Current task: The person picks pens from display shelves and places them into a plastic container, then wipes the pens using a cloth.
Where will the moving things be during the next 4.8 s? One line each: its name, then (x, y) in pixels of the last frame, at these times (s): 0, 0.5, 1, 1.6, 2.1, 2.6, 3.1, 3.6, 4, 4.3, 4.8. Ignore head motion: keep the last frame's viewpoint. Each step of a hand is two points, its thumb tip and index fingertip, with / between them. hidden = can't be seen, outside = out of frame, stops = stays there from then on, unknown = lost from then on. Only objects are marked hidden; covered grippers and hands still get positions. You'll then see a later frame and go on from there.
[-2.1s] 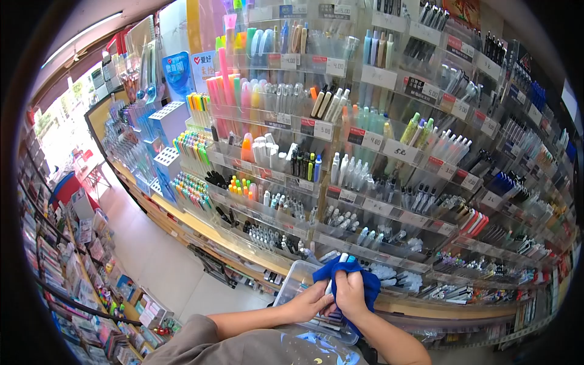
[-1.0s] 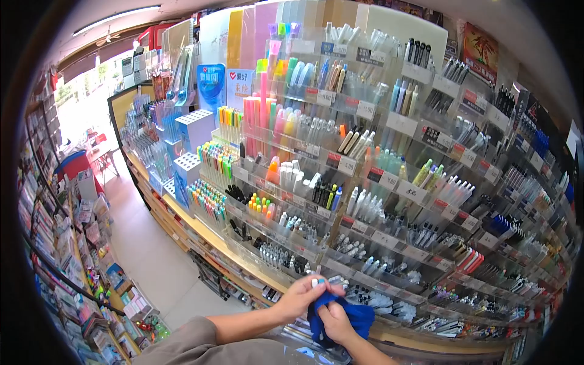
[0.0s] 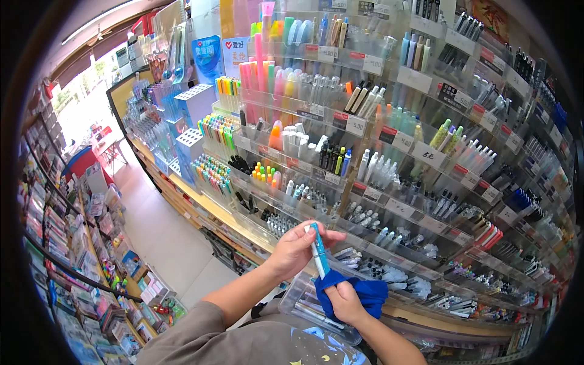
blue cloth: (358, 293) (362, 288) (363, 278) (363, 278) (363, 279) (362, 283) (363, 284) (362, 282) (362, 284) (361, 284) (364, 279)
pair of teal and white pens: (318, 254) (309, 239) (329, 271) (327, 277) (329, 281) (329, 284) (330, 285) (333, 286) (331, 287) (335, 292) (337, 301)
left hand: (314, 230)/(323, 234) (315, 238)/(324, 238) (331, 277)/(344, 273) (332, 283)/(341, 281) (329, 285)/(343, 285) (333, 287)/(339, 289) (332, 290)/(342, 291) (331, 290)/(344, 291) (332, 291)/(343, 292) (330, 297)/(344, 301) (335, 307)/(349, 311)
right hand: (324, 284)/(319, 286) (333, 276)/(330, 278) (352, 266)/(353, 266) (343, 271)/(346, 264) (364, 259)/(362, 258) (345, 270)/(347, 268) (350, 266)/(348, 267) (370, 259)/(360, 261) (349, 268)/(347, 270) (362, 261)/(357, 262) (350, 270)/(354, 264)

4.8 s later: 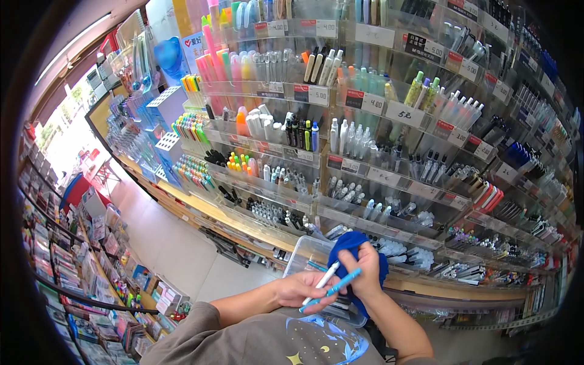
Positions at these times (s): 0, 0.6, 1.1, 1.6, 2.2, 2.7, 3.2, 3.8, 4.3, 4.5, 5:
blue cloth: (355, 258) (355, 258) (357, 257) (355, 258) (354, 261) (354, 266) (364, 268) (359, 263) (365, 268) stops
pair of teal and white pens: (328, 286) (318, 259) (325, 259) (324, 262) (324, 264) (323, 263) (323, 261) (327, 265) (324, 261) (327, 264) (324, 256)
left hand: (326, 292)/(343, 294) (316, 258)/(319, 258) (330, 269)/(333, 261) (327, 272)/(329, 264) (327, 276)/(330, 267) (328, 275)/(327, 265) (327, 274)/(320, 270) (329, 280)/(328, 270) (329, 274)/(326, 264) (331, 278)/(328, 269) (327, 270)/(326, 260)
right hand: (338, 251)/(342, 243) (351, 243)/(352, 237) (352, 241)/(349, 241) (350, 241)/(345, 242) (354, 242)/(347, 245) (353, 241)/(340, 246) (336, 250)/(340, 264) (371, 233)/(361, 248) (341, 248)/(344, 262) (347, 244)/(349, 259) (326, 259)/(331, 259)

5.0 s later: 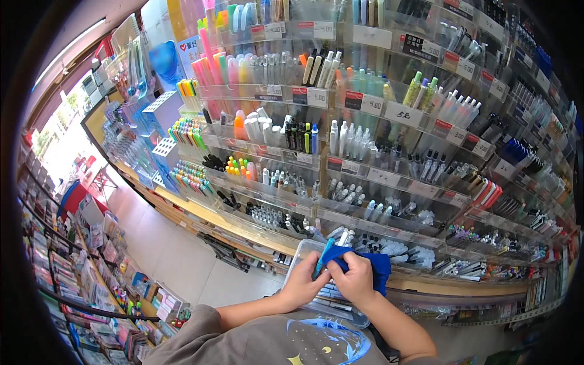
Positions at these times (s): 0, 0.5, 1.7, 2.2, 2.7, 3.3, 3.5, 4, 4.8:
pair of teal and white pens: (326, 258) (331, 263) (335, 259) (322, 236) (327, 201) outside (418, 4) (414, 9) (411, 22)
left hand: (330, 272)/(328, 262) (331, 276)/(325, 266) (323, 254)/(325, 244) (321, 228)/(323, 220) (313, 178)/(313, 174) outside outside (424, 3)/(410, 1) (416, 2)/outside
right hand: (329, 261)/(333, 261) (343, 249)/(345, 257) (333, 255)/(331, 253) (331, 260)/(329, 256) (336, 256)/(336, 260) (340, 260)/(338, 256) (333, 258)/(333, 258) (335, 263)/(333, 260) (334, 254)/(328, 255)

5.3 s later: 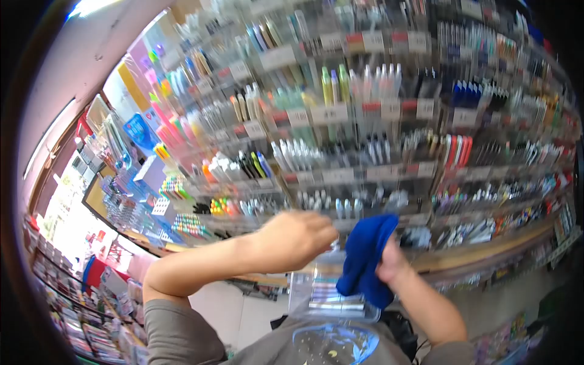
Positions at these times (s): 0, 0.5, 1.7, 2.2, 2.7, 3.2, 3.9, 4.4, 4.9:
blue cloth: (366, 259) (370, 260) (367, 260) (358, 268) (351, 267) (355, 266) (349, 262) (351, 272) (349, 277)
pair of pink and lavender pens: hidden (336, 290) (302, 255) (340, 251) (324, 247) (335, 255) (343, 259) (349, 257) (319, 255)
left hand: (323, 250)/(325, 241) (325, 282)/(325, 278) (295, 273)/(296, 273) (342, 269)/(341, 276) (327, 262)/(331, 265) (341, 273)/(342, 276) (348, 275)/(343, 285) (331, 271)/(337, 268) (319, 240)/(318, 245)
right hand: (383, 221)/(356, 235) (393, 222)/(362, 232) (382, 227)/(354, 237) (335, 260)/(341, 239) (345, 260)/(337, 259) (335, 260)/(337, 251) (342, 250)/(343, 238) (347, 247)/(342, 247) (330, 262)/(320, 262)

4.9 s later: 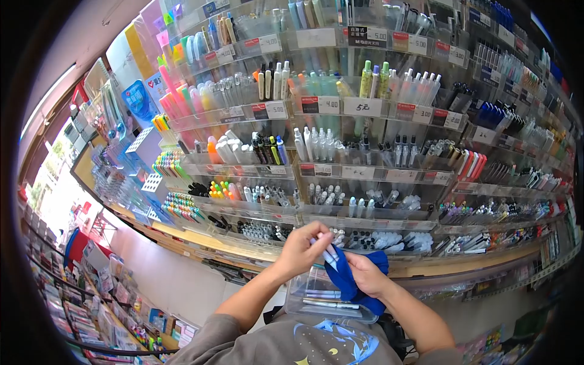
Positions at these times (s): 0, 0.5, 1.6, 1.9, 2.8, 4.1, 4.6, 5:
blue cloth: (356, 277) (359, 278) (357, 282) (359, 270) stops
pair of pink and lavender pens: (328, 252) (318, 250) (327, 242) (309, 229) (341, 265) (335, 257) (341, 256) (338, 252)
left hand: (331, 237)/(329, 242) (316, 225)/(313, 230) (338, 254)/(345, 248) (322, 243)/(322, 242) (349, 274)/(343, 270) (339, 270)/(343, 267) (337, 265)/(350, 266) (336, 264)/(344, 254)
right hand: (338, 261)/(327, 260) (332, 267)/(323, 264) (346, 261)/(336, 262) (354, 249)/(346, 244) (361, 246)/(360, 244) (350, 249)/(352, 241) (379, 235)/(368, 240) (368, 238)/(361, 243)

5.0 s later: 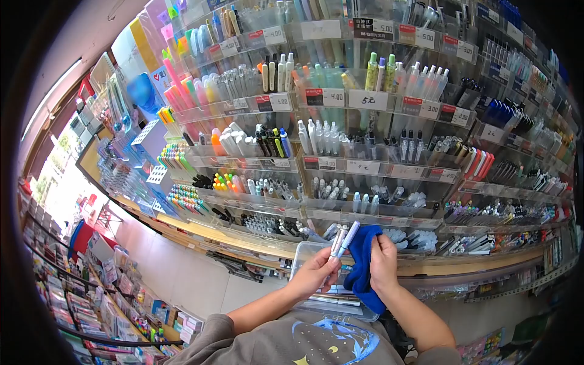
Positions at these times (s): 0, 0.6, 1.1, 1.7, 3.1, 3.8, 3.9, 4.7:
pair of pink and lavender pens: (340, 247) (338, 261) (337, 262) (335, 264) (348, 254) (412, 70) outside (361, 0)
left hand: (338, 260)/(346, 250) (344, 266)/(347, 246) (340, 266)/(342, 249) (342, 269)/(346, 254) (339, 267)/(347, 269) (340, 270)/(347, 250) (341, 269)/(347, 250) (342, 272)/(351, 262)
right hand: (372, 235)/(364, 239) (346, 253)/(350, 239) (343, 252)/(353, 239) (347, 251)/(354, 241) (361, 244)/(359, 226) (458, 43)/(450, 34) outside outside

